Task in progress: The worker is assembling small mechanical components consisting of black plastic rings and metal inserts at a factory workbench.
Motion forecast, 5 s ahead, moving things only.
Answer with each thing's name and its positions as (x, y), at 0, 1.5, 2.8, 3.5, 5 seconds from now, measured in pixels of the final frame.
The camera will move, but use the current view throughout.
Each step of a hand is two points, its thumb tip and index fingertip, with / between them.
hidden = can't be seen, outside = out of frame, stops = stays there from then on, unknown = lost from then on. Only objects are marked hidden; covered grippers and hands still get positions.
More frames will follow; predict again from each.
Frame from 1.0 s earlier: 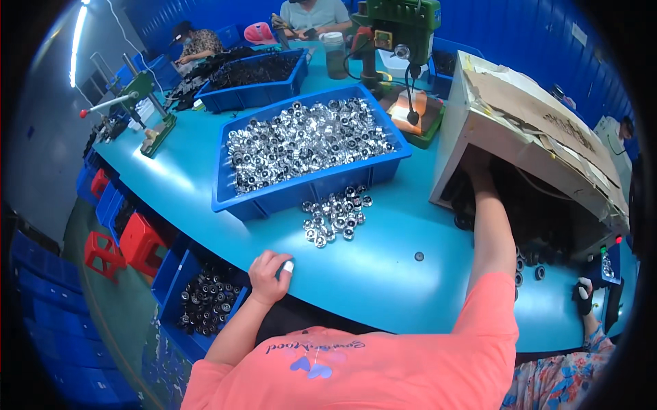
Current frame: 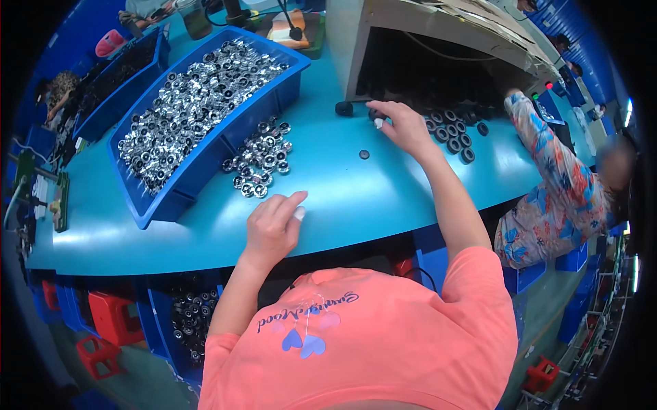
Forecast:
black plastic ring: (376, 115) (295, 164) (280, 170) (280, 170) (263, 157)
shiny metal insert: hidden hidden hidden (277, 127) (278, 155)
left hand: (295, 214)/(301, 199) (303, 180)/(289, 144) (298, 179)/(276, 153) (298, 179)/(282, 157) (261, 164)/(263, 143)
right hand: (381, 124)/(372, 106) (300, 166)/(290, 146) (283, 127)/(278, 118) (280, 131)/(280, 124) (284, 162)/(275, 149)

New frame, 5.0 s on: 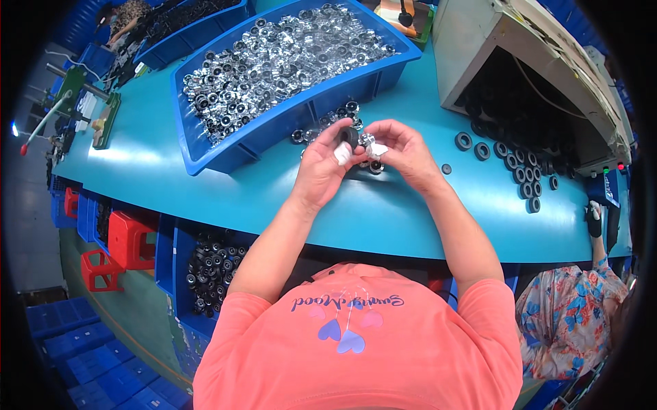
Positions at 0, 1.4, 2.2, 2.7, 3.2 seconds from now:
shiny metal insert: (366, 140) (361, 150) (360, 154) hidden hidden
left hand: (345, 144)/(352, 122) (348, 147)/(358, 131) (352, 146)/(360, 135) (349, 148)/(353, 132) (363, 157)/(361, 125)
right hand: (370, 150)/(364, 133) (368, 158)/(365, 142) (362, 155)/(359, 144) (358, 158)/(355, 145) (373, 152)/(359, 136)

